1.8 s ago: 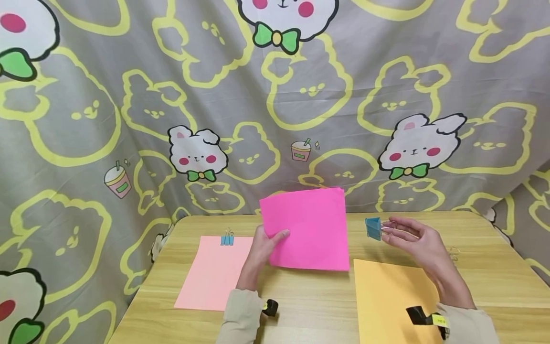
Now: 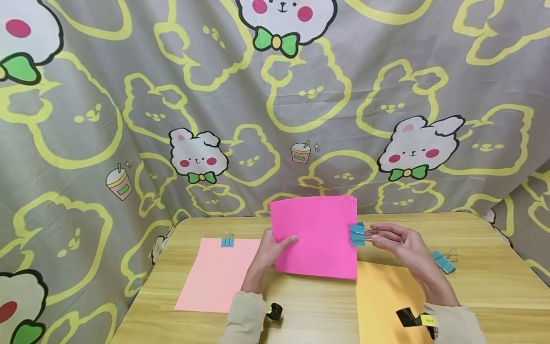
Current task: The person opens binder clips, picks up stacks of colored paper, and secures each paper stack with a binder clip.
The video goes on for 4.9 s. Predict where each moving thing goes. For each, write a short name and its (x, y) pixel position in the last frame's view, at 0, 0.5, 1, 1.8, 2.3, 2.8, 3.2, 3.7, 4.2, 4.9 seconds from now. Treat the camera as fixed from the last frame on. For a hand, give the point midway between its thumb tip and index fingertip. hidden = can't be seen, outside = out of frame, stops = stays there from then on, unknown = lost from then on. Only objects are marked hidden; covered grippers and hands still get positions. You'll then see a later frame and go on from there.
magenta paper stack: (315, 236) (318, 238) (320, 239) (314, 234) (316, 240) (318, 239) (318, 238) (325, 248) (327, 260) (319, 287)
blue binder clip: (358, 234) (355, 236) (356, 236) (359, 233) (361, 232) (358, 236) (355, 236) (360, 235) (354, 238) (337, 251)
left hand: (296, 236) (299, 237) (301, 239) (294, 233) (297, 235) (299, 236) (298, 238) (297, 237) (291, 247) (306, 246)
right hand: (374, 234) (371, 233) (372, 233) (374, 233) (374, 232) (372, 233) (369, 233) (372, 227) (364, 228) (343, 240)

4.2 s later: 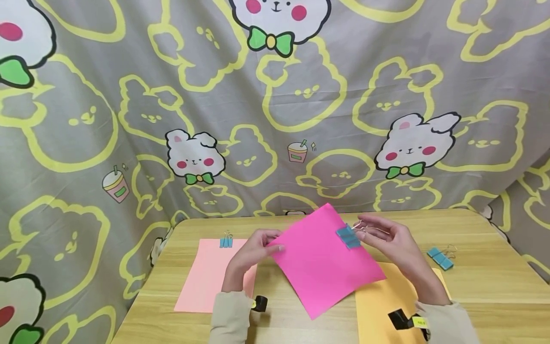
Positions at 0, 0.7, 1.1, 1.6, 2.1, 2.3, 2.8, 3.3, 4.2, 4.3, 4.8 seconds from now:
magenta paper stack: (325, 259) (317, 286) (303, 272) (298, 268) stops
blue binder clip: (349, 237) (332, 251) (294, 241) stops
blue binder clip: (440, 259) (440, 259) (440, 259) (440, 259) (436, 257) (439, 260) (446, 261) (450, 261) (456, 261) (455, 260) (455, 256)
left hand: (289, 247) (304, 245) (281, 229) (268, 235) (266, 242) (265, 243) (267, 242) (269, 239) (358, 254) (367, 256) (391, 272)
right hand: (361, 226) (340, 238) (385, 224) (444, 235) (450, 247) (453, 250) (458, 249) unknown

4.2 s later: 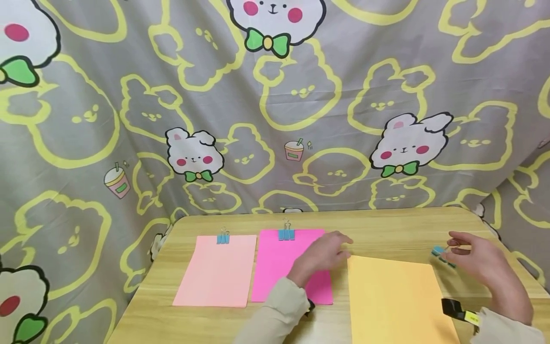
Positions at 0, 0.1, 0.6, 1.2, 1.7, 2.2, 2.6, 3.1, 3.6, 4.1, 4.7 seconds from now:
orange paper stack: (398, 301) (398, 301) (398, 301) (398, 301) (398, 301) (398, 301) (397, 299) (386, 269) (340, 231) (311, 228) (309, 225)
blue binder clip: (441, 254) (440, 253) (440, 249) (439, 250) (440, 251) (438, 252) (439, 251) (442, 242) (441, 230) (434, 228) (427, 233)
left hand: (352, 250) (361, 252) (384, 268) (377, 278) (374, 272) (376, 275) (374, 274) (356, 250) (318, 235) (292, 237) (293, 235)
right hand: (451, 243) (452, 242) (455, 240) (450, 242) (451, 241) (450, 242) (450, 241) (455, 234) (460, 227) (453, 227) (444, 232)

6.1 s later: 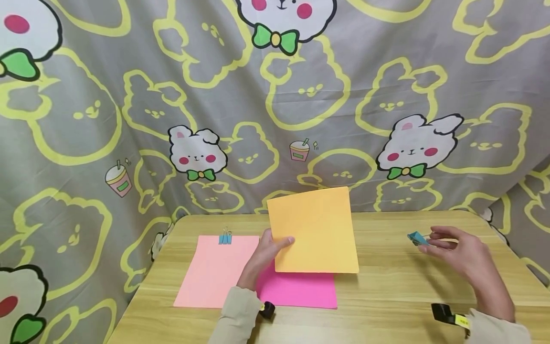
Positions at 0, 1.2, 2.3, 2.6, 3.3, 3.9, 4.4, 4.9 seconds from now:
orange paper stack: (313, 232) (319, 236) (324, 240) (326, 239) (331, 241) (334, 244) (345, 258) (349, 271)
blue binder clip: (418, 240) (382, 232) (372, 235) (370, 235) (369, 236) (371, 236) (376, 239) (373, 244)
left hand: (294, 237) (301, 239) (305, 242) (307, 242) (309, 242) (312, 243) (309, 246) (316, 257)
right hand: (429, 238) (397, 232) (386, 235) stops

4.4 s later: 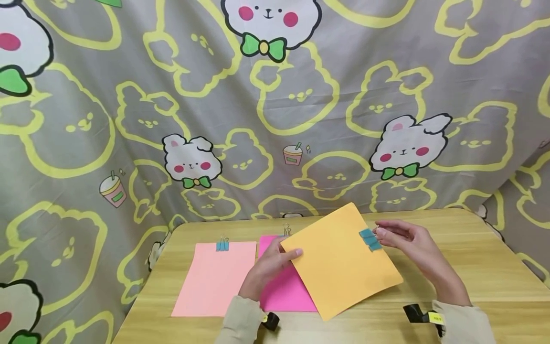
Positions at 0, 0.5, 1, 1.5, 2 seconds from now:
orange paper stack: (340, 260) (345, 272) (359, 274) (378, 275) (379, 276)
blue binder clip: (370, 240) (368, 245) (380, 243) (385, 237) (365, 237)
left hand: (305, 249) (312, 260) (327, 265) (332, 273) (294, 262)
right hand: (381, 229) (377, 232) (389, 230) (388, 223) (362, 228)

